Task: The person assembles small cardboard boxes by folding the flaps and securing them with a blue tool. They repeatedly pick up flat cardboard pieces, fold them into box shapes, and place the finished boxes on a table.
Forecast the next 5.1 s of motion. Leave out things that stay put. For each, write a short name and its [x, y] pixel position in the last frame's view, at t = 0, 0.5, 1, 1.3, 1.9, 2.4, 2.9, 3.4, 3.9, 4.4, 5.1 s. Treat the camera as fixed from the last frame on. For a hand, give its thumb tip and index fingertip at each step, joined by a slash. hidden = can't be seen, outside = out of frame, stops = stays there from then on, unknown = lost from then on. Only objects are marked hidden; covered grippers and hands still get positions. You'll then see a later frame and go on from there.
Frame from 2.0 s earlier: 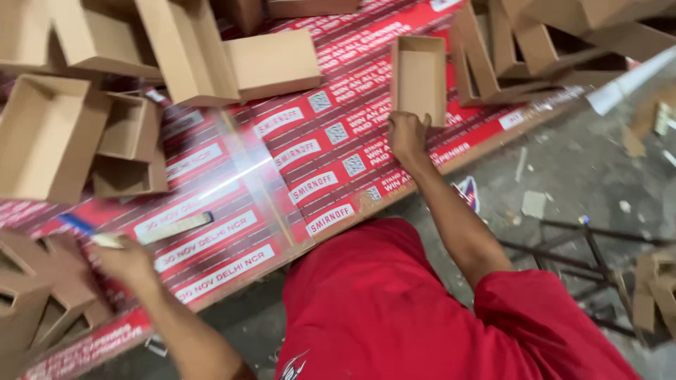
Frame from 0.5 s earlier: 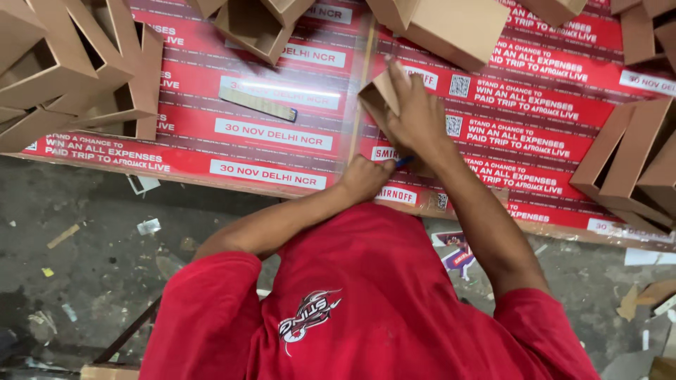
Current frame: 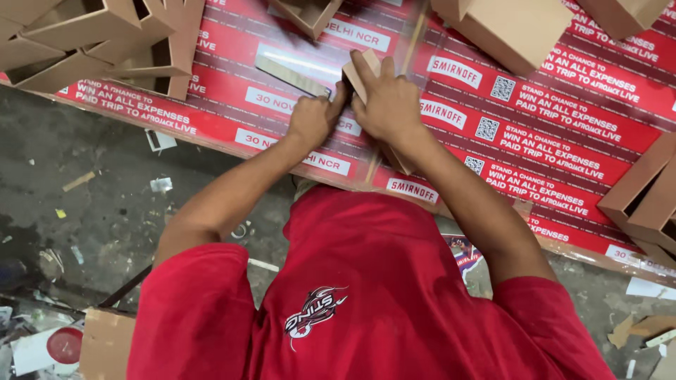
blue-tipped hand tool: [392, 150] [359, 137] [365, 128] [360, 134] [347, 145] [336, 156] [329, 140] [307, 133] [312, 127] [316, 121] [310, 141]
open brown cardboard box: [377, 108] [376, 74] [364, 76] [357, 78] [342, 67] [454, 114] [584, 187] [589, 182] stops
open brown cardboard box: [449, 8] [449, 8] [449, 8] [449, 8] [449, 8] [449, 8] [449, 8] outside [359, 107] [350, 103] [332, 89]
left hand: [331, 107]/[336, 82] [350, 140]/[358, 124] [347, 144]/[364, 119] [300, 103]/[306, 76] [300, 113]/[305, 98] [333, 168]/[335, 145] [330, 152]/[327, 126] [311, 141]/[307, 135] [312, 130]/[313, 122] [311, 139]/[308, 119] [300, 154]/[309, 121]
right hand: [356, 102]/[355, 51] [377, 80]/[391, 45] [359, 73]/[372, 37] [385, 130]/[398, 97] [361, 93]/[359, 44] [522, 133]/[521, 129] [561, 210]/[577, 228] outside [409, 135]/[421, 97] [301, 106]/[289, 59] [357, 143]/[354, 126]

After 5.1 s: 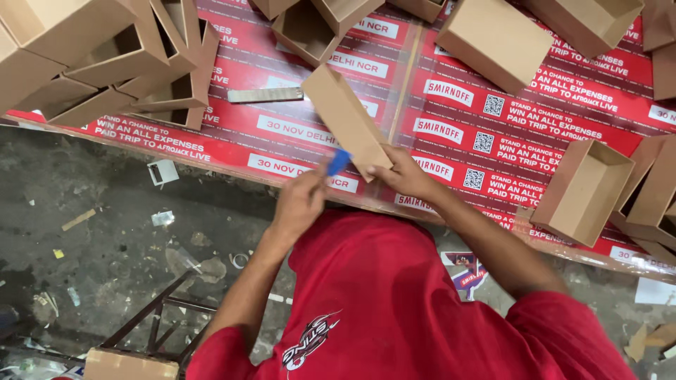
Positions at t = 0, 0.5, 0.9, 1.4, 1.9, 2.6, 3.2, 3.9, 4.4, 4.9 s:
blue-tipped hand tool: [332, 169] [303, 48] [306, 61] [374, 183] [361, 168] [362, 163] [342, 149] [344, 132] [315, 146] [324, 116]
open brown cardboard box: [346, 121] [355, 118] [347, 114] [355, 141] [340, 128] [356, 129] [526, 174] [544, 174] stops
open brown cardboard box: [494, 44] [494, 44] [494, 44] [494, 44] [494, 44] [494, 44] [494, 44] [495, 38] [390, 108] [381, 139]
left hand: [322, 181]/[331, 151] [293, 64]/[306, 45] [300, 75]/[310, 48] [359, 184]/[376, 166] [347, 174]/[359, 157] [340, 164]/[361, 146] [340, 153]/[345, 138] [357, 141]/[347, 146] [328, 146]/[327, 147] [340, 122]/[331, 122]
right hand: [372, 169]/[367, 153] [380, 161]/[370, 150] [370, 158]/[362, 152] [366, 169]/[359, 167] [355, 180]/[350, 171] [355, 174]/[351, 160] [507, 226]/[512, 218] [473, 85]/[526, 11] [409, 112]/[390, 112] [376, 202]/[375, 169]

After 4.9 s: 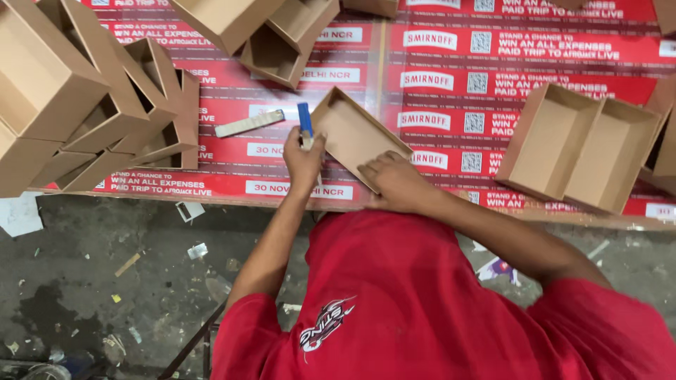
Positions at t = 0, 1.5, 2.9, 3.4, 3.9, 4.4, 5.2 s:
blue-tipped hand tool: [306, 129] [311, 94] [366, 144] [340, 106] [303, 64] [330, 97] [330, 139]
open brown cardboard box: [359, 140] [349, 138] [354, 110] [341, 104] [345, 122] [364, 143] [615, 148]
left hand: [323, 131]/[315, 133] [309, 104]/[315, 89] [357, 149]/[368, 130] [330, 116]/[337, 109] [303, 62]/[302, 80] [326, 113]/[330, 101] [330, 139]/[329, 126]
right hand: [372, 202]/[364, 169] [359, 165]/[352, 151] [358, 158]/[359, 145] [367, 158]/[360, 140] [374, 171]/[370, 155] [374, 171]/[366, 160] [575, 204]/[583, 195]

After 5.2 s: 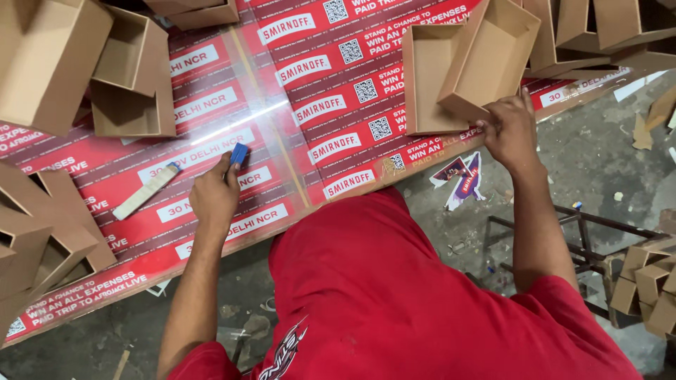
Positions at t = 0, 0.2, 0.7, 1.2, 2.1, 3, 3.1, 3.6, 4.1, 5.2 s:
blue-tipped hand tool: [236, 164] [235, 161] [232, 157] [222, 184] [265, 163] [175, 155] [187, 156] [117, 133] [207, 163] [229, 161]
open brown cardboard box: [129, 51] [129, 51] [129, 51] [131, 36] [247, 148] [248, 158] [240, 159] [242, 157] [239, 147] [439, 65]
left hand: [236, 165]/[229, 151] [235, 163]/[228, 151] [234, 160]/[226, 148] [230, 183]/[231, 176] [260, 182]/[263, 157] [181, 167]/[181, 147] [184, 168]/[192, 163] [128, 135]/[125, 132] [201, 166]/[202, 150] [241, 159]/[228, 146]
right hand: [481, 122]/[484, 111] [487, 125]/[487, 119] [491, 131]/[489, 103] [158, 100]/[118, 52] [294, 172]/[289, 169] [276, 183]/[266, 174] [282, 186]/[271, 178] [292, 183]/[285, 171] [257, 169]/[244, 156] [415, 136]/[429, 108]

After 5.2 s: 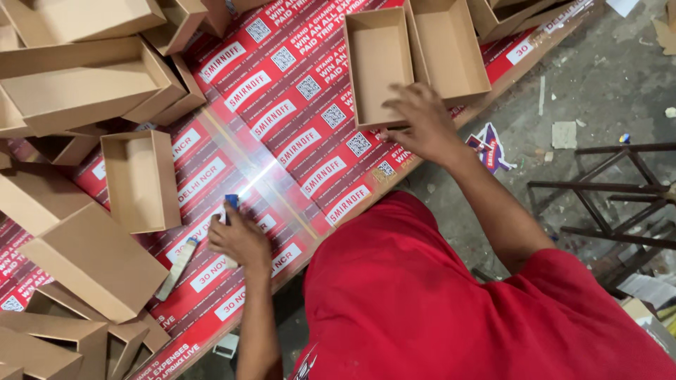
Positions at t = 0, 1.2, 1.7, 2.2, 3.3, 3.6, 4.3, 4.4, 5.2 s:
blue-tipped hand tool: [229, 216] [233, 224] [233, 224] [233, 224] [236, 235] [217, 268] [193, 197] [151, 196] [227, 240]
open brown cardboard box: hidden [386, 75] [380, 77] hidden [361, 96] stops
open brown cardboard box: [449, 44] [601, 162] [589, 97] [485, 39] [397, 78] stops
open brown cardboard box: [380, 66] [520, 167] [496, 129] [406, 89] [384, 61] stops
open brown cardboard box: [140, 180] [140, 180] [140, 180] [140, 180] [133, 173] [202, 192] [239, 192] [236, 190] [213, 213]
left hand: [242, 211]/[227, 204] [420, 60]/[404, 55] [422, 63]/[402, 57] [332, 81]/[326, 76] [247, 240]/[243, 243] [234, 274]/[218, 270] [197, 203]/[197, 191] [156, 202]/[152, 188] [232, 246]/[222, 222]
right hand: [384, 136]/[387, 107] [548, 164]/[562, 155] [531, 122]/[537, 109] [443, 80]/[444, 58] [161, 161]/[142, 162] [245, 217]/[221, 201] [284, 206]/[274, 198] [283, 204]/[275, 195] [255, 221]/[241, 211]

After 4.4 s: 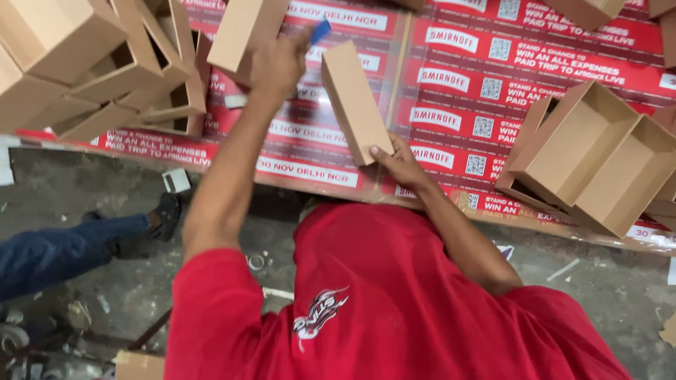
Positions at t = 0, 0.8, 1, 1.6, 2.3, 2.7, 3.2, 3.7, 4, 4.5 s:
blue-tipped hand tool: [312, 38] [361, 136] [345, 97] [370, 142] [370, 138] [305, 58] [371, 114] [337, 96] [304, 71] [314, 93]
open brown cardboard box: [357, 103] [347, 102] [355, 107] [355, 84] [341, 103] [346, 108] [370, 118] [348, 117] [424, 106] [648, 169]
left hand: [305, 45]/[312, 33] [348, 142]/[361, 118] [333, 107]/[343, 95] [361, 145]/[371, 130] [353, 147]/[369, 126] [301, 69]/[305, 49] [349, 126]/[362, 105] [324, 108]/[334, 90] [299, 78]/[296, 66] [305, 101]/[307, 91]
right hand: [375, 151]/[370, 137] [363, 142]/[359, 123] [362, 140]/[358, 119] [368, 146]/[368, 128] [364, 154]/[362, 147] [373, 156]/[369, 143] [370, 154]/[366, 138] [357, 170]/[356, 158] [412, 201]/[422, 186] [590, 216]/[609, 205]

